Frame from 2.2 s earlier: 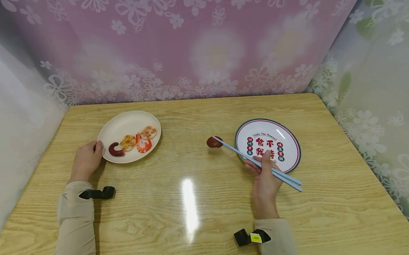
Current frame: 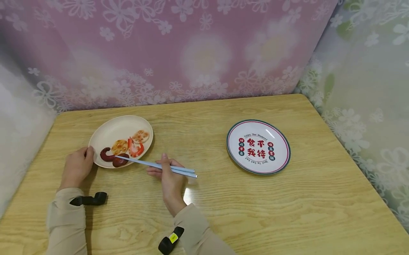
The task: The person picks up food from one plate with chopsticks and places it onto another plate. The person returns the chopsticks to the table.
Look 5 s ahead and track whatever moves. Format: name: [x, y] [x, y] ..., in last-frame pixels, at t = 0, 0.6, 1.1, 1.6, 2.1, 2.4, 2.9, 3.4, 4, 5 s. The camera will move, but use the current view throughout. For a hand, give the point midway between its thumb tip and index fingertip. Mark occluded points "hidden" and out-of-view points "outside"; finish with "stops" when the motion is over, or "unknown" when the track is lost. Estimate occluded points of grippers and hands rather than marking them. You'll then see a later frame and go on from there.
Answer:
pair of light blue chopsticks: [156, 165] [156, 165] [153, 167] [156, 166] [175, 160] [180, 165] [190, 165] [197, 165] [200, 154] [189, 143]
right hand: [165, 157] [160, 158] [156, 160] [160, 160] [173, 155] [176, 160] [183, 158] [193, 158] [204, 157] [189, 144]

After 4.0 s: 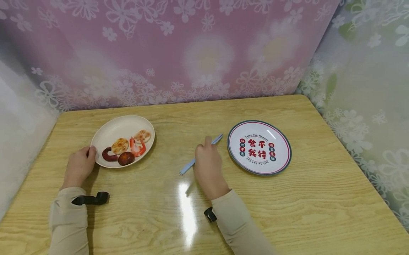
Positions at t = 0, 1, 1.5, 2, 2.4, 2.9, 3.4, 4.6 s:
pair of light blue chopsticks: [201, 154] [190, 143] stops
right hand: [205, 157] [191, 144] [189, 147] [192, 144] [193, 144] [194, 144] [192, 144] [202, 139]

